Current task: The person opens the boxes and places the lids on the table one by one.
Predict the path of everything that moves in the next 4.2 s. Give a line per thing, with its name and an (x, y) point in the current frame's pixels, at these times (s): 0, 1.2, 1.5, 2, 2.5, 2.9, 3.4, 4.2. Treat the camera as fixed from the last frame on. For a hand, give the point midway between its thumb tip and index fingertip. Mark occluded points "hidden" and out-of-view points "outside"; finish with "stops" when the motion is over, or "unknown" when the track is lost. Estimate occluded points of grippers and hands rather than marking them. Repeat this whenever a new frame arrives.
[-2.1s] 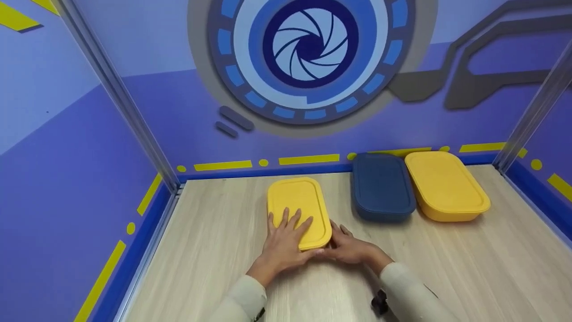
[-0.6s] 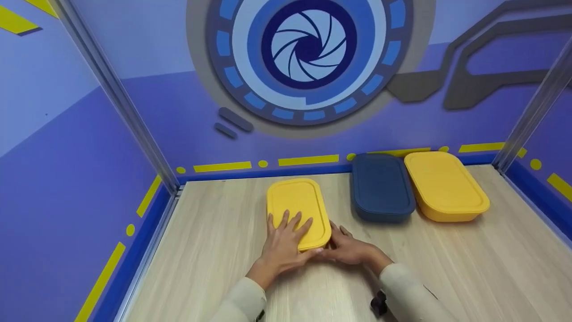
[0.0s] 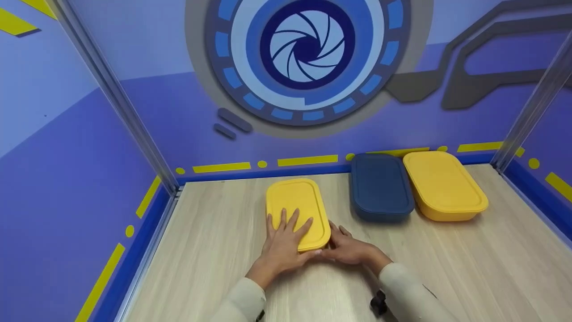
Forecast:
yellow plastic lid: (298, 214) (297, 212) (297, 212) (298, 212) (297, 212) (297, 211) (294, 205) (276, 190)
left hand: (319, 237) (318, 232) (318, 231) (318, 231) (318, 230) (318, 230) (312, 224) (279, 214)
right hand: (320, 237) (322, 235) (321, 232) (321, 226) stops

